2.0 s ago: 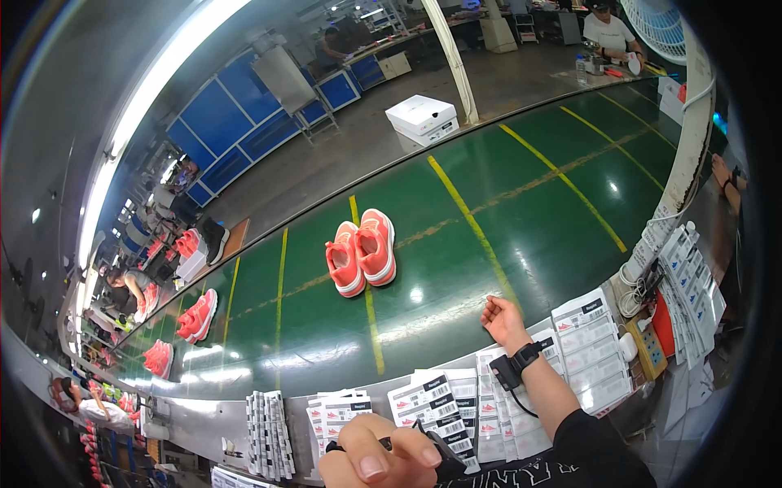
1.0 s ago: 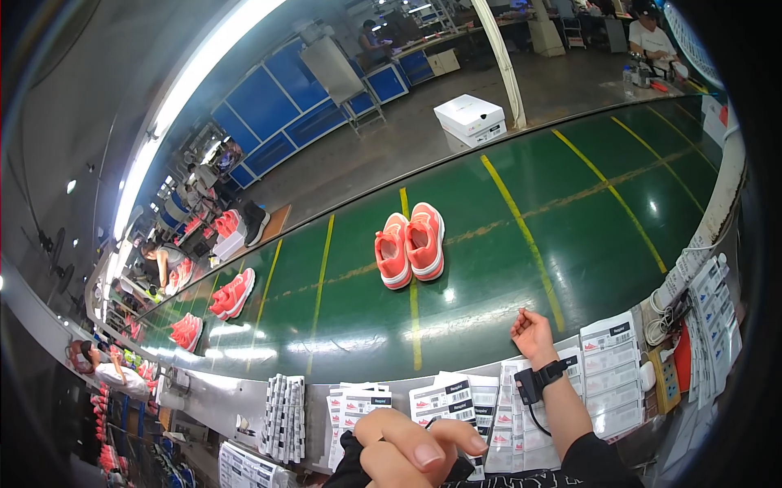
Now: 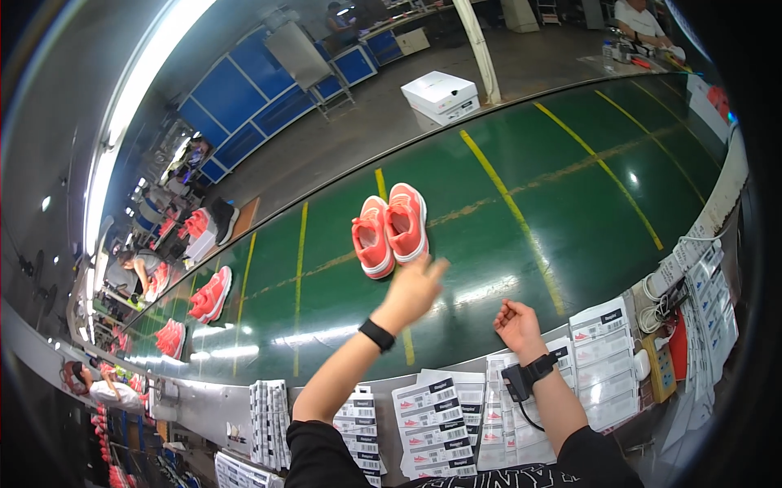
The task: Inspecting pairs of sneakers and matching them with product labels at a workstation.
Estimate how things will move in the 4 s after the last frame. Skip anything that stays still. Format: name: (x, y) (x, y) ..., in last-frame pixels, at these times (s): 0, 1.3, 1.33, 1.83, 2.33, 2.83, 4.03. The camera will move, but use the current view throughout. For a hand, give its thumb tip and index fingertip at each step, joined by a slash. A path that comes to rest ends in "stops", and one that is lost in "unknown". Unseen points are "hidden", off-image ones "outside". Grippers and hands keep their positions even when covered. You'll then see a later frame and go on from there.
coral sneaker with white sole: (373, 238) outside outside (479, 411) (483, 405) stops
coral sneaker with white sole: (407, 224) (495, 426) (498, 425) (540, 398) (551, 391) stops
stack of barcode label sheets: (357, 433) (357, 433) (357, 433) (357, 433) (357, 433) (342, 457) (457, 475)
left hand: (433, 287)/(439, 265) (390, 447)/(422, 424) (393, 452)/(424, 428) (538, 471)/(529, 455) (347, 432)/(332, 416) (333, 446)/(324, 437) outside/(423, 481)
right hand: (509, 302)/(504, 301) (553, 467)/(589, 426) (553, 469)/(590, 426) (555, 431)/(563, 385) (590, 413)/(606, 371) (621, 419)/(633, 380) (522, 458)/(552, 426)

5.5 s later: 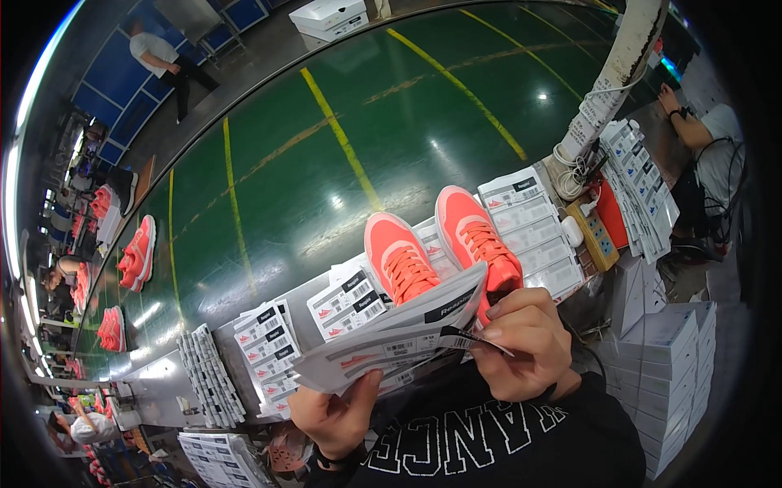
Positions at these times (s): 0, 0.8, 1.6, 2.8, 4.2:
coral sneaker with white sole: (401, 260) (401, 260) (401, 260) (425, 273) (411, 267)
coral sneaker with white sole: (478, 245) (478, 245) (478, 245) (474, 261) (477, 259)
stack of barcode label sheets: (389, 338) (395, 340) (274, 361) stops
single Respira barcode label: (462, 340) (456, 375) (518, 262) (480, 187) (514, 194)
left hand: (366, 377)/(354, 359) (368, 382)/(351, 364) (243, 361)/(210, 351) (420, 311)/(407, 254) (385, 328)/(380, 286)
right hand: (471, 346)/(490, 333) (492, 377)/(513, 368) (556, 275)/(567, 250) (479, 262)/(487, 189) (503, 287)/(527, 217)

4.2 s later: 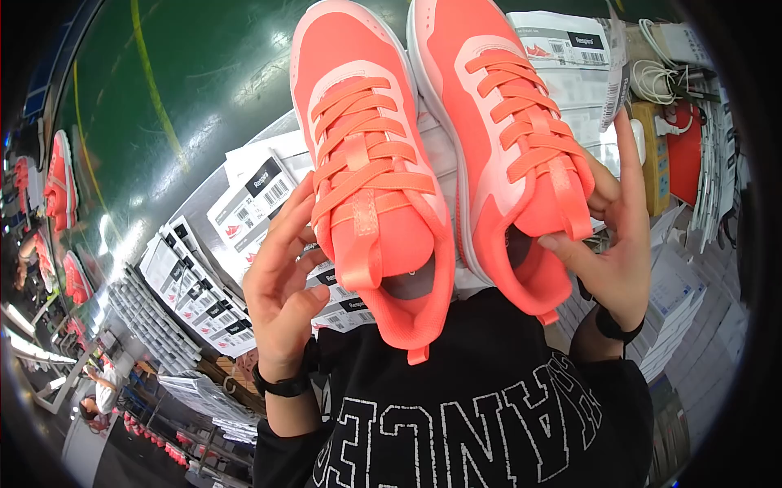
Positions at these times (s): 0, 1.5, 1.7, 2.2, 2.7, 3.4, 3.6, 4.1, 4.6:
coral sneaker with white sole: (369, 171) (392, 220) (388, 297) hidden outside (395, 388) (410, 391) (237, 383) outside
coral sneaker with white sole: (507, 152) (572, 249) (611, 246) (625, 210) (613, 232) (574, 397) (589, 394) (503, 232) (503, 232)
single Respira barcode label: (615, 67) (699, 121) hidden (732, 194) (738, 195) (726, 184) (734, 191) (655, 110) hidden
left hand: (323, 295)/(307, 196) (357, 261)/(299, 190) (334, 286)/(313, 214) (325, 389)/(320, 315) (326, 411)/(354, 374) (338, 300)/(297, 241) (346, 300)/(303, 243) (248, 326)/(279, 265) (356, 374)/(395, 323)
right hand: (553, 235)/(618, 114) (639, 274)/(698, 169) (649, 279)/(714, 197) (649, 253)/(711, 213) (640, 273)/(709, 218) (642, 365)/(703, 230) (651, 351)/(706, 233) (636, 248)/(683, 211) unknown

